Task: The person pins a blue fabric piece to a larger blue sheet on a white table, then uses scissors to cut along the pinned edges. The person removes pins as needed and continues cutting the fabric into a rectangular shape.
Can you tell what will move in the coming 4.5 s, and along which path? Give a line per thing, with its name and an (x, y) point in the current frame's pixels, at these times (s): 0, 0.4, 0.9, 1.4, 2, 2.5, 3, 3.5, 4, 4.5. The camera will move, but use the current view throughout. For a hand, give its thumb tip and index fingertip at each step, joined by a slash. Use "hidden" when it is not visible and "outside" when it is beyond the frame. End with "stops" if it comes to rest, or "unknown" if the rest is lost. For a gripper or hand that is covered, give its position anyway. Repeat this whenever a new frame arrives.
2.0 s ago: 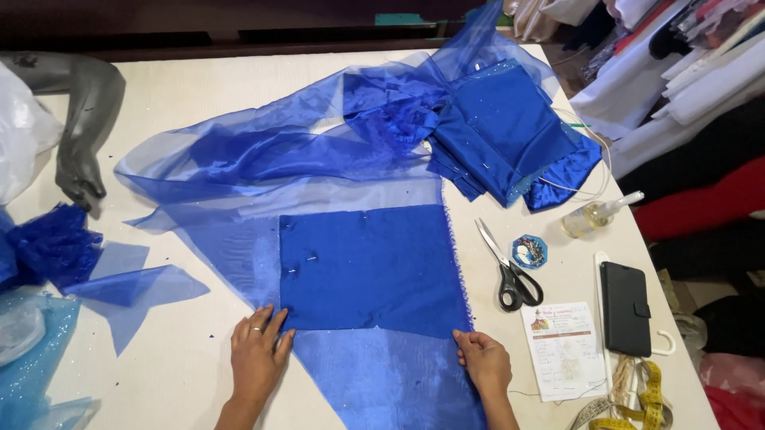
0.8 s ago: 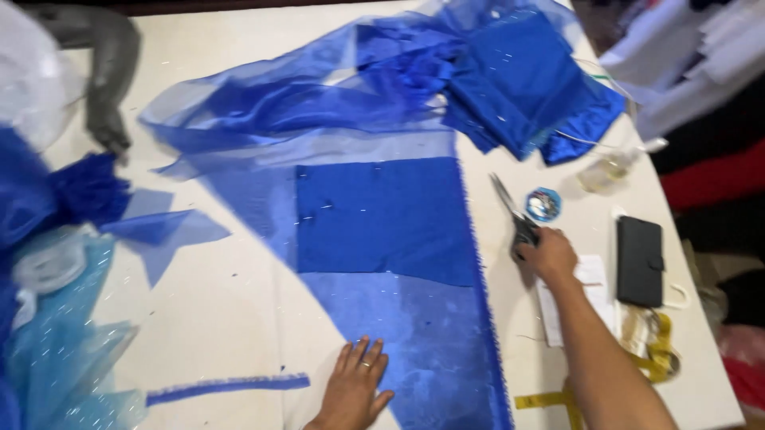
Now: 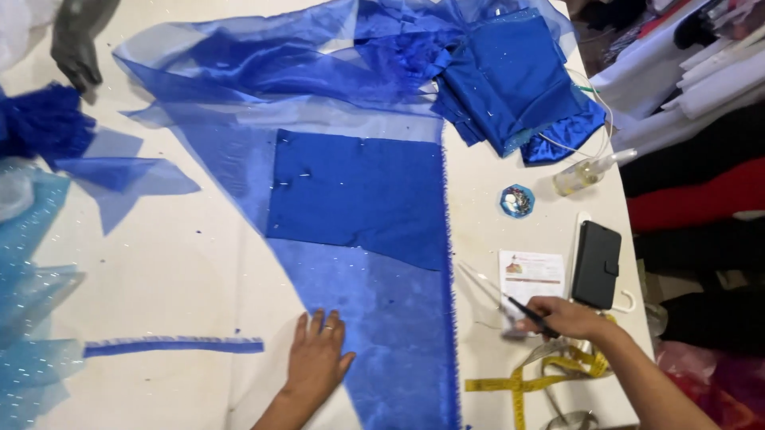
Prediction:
black-handled scissors: (516, 306) (517, 290) (501, 270) (496, 268) (493, 271) (482, 275) (471, 280) (460, 278) (447, 272) (436, 267)
left hand: (353, 355)/(340, 320) (388, 367)/(361, 334) (401, 374)/(366, 335) (402, 372)/(366, 334) (402, 372)/(365, 332) (402, 373)/(365, 335) stops
right hand: (517, 326)/(527, 325) (526, 310)/(536, 306) (519, 292)/(529, 278) (515, 290)/(524, 277) (508, 293)/(513, 288) (497, 297)/(511, 291) (486, 298)/(498, 298) (474, 297)/(487, 301) (457, 290)/(471, 296) (449, 284)/(468, 285)

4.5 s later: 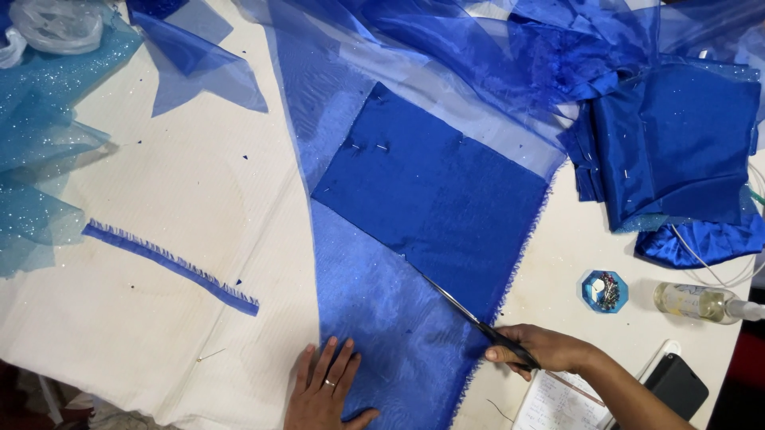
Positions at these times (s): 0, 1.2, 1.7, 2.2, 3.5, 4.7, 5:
black-handled scissors: (480, 326) (452, 298) (452, 296) (483, 318) (496, 310) (481, 303) (483, 306)
right hand: (485, 353)/(505, 362) (457, 327)/(480, 332) (456, 323)/(474, 328) (497, 346)/(486, 339) (513, 337)/(520, 344) (501, 324)/(504, 335) (505, 330)/(507, 338)

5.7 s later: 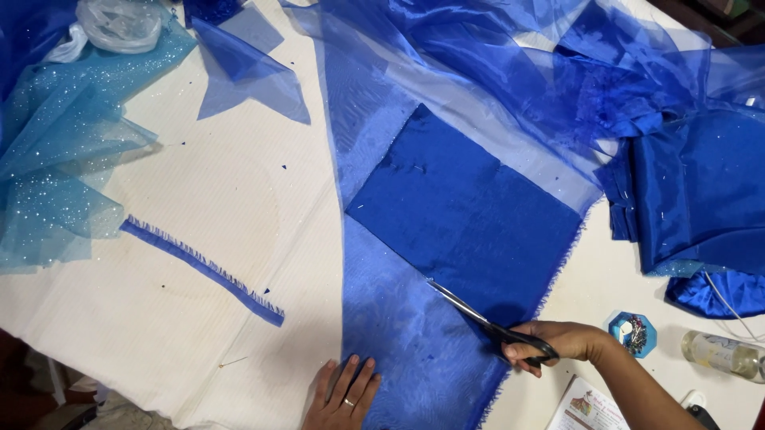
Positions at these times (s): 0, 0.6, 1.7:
black-handled scissors: (493, 327) (481, 326) (461, 308)
right hand: (502, 351)/(518, 367) (488, 352)/(512, 369) (464, 334)/(487, 341)

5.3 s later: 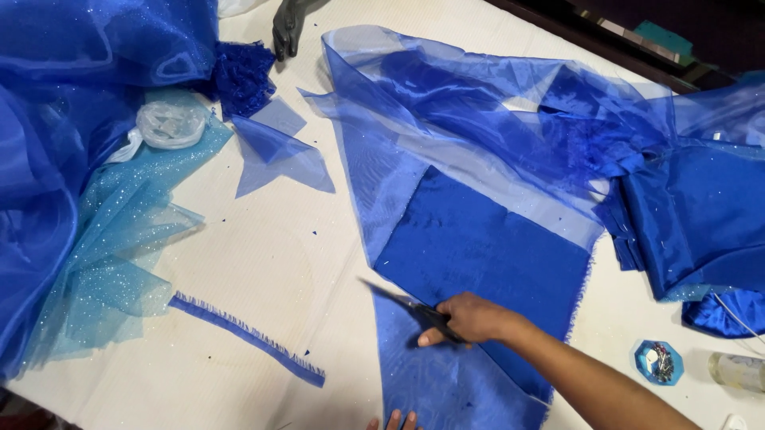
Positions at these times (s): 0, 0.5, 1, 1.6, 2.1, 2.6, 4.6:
black-handled scissors: (418, 309) (478, 334) (468, 310) (448, 302) (446, 296) (444, 294) outside
sheer blue fabric offcut: (454, 388) (454, 388) (461, 378) (466, 366) (463, 360) (463, 362) outside
right hand: (421, 344)/(448, 336) (488, 362)/(494, 367) (474, 337)/(491, 350) (455, 327)/(476, 343) (451, 325)/(473, 334) (446, 323)/(470, 331) outside

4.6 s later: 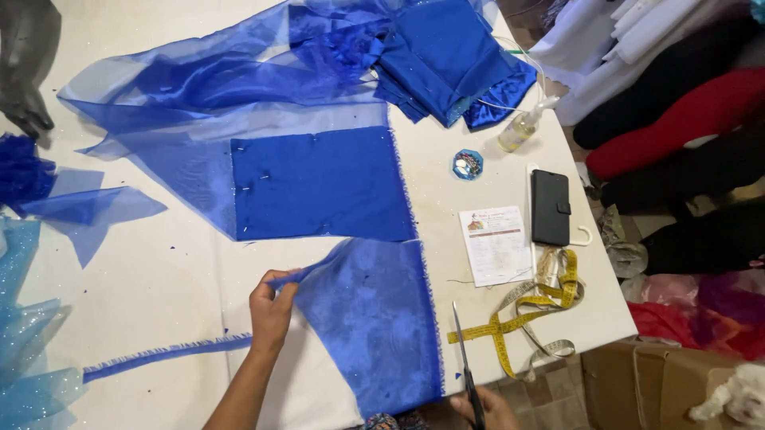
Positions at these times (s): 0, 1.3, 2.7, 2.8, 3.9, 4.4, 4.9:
black-handled scissors: (466, 373) (476, 294) (476, 294) (476, 294) (472, 282) (471, 263) (448, 226)
sheer blue fabric offcut: (377, 320) (379, 333) (349, 397) (337, 402) hidden (56, 270) (85, 264)
left hand: (295, 284)/(298, 280) (324, 317)/(314, 323) (352, 399)/(350, 399) (334, 395)/(334, 392) unknown
right hand: (450, 399)/(460, 405) (420, 273)/(428, 271) unknown

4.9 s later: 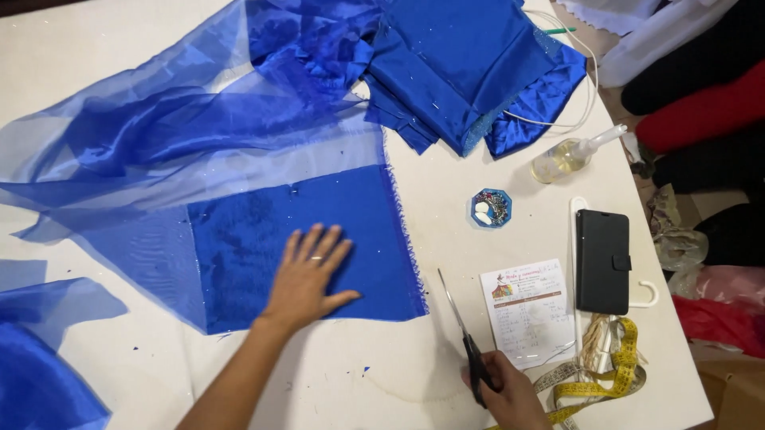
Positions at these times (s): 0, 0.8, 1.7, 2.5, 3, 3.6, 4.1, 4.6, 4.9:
black-handled scissors: (469, 343) (468, 335) (468, 335) (480, 344) (467, 367) (437, 376) (433, 361) (430, 349) (428, 342)
small sewing pin: (420, 294) (431, 296) (483, 220) hidden hidden hidden hidden hidden hidden
left hand: (356, 296)/(346, 241) (390, 283)/(378, 227) stops
right hand: (476, 379)/(480, 368) (430, 297)/(431, 296) (480, 235)/(484, 234) (477, 376)/(502, 372) (468, 409)/(476, 401) (433, 410)/(434, 409) (422, 389)/(434, 405) (417, 372)/(423, 385) (414, 364)/(415, 375)

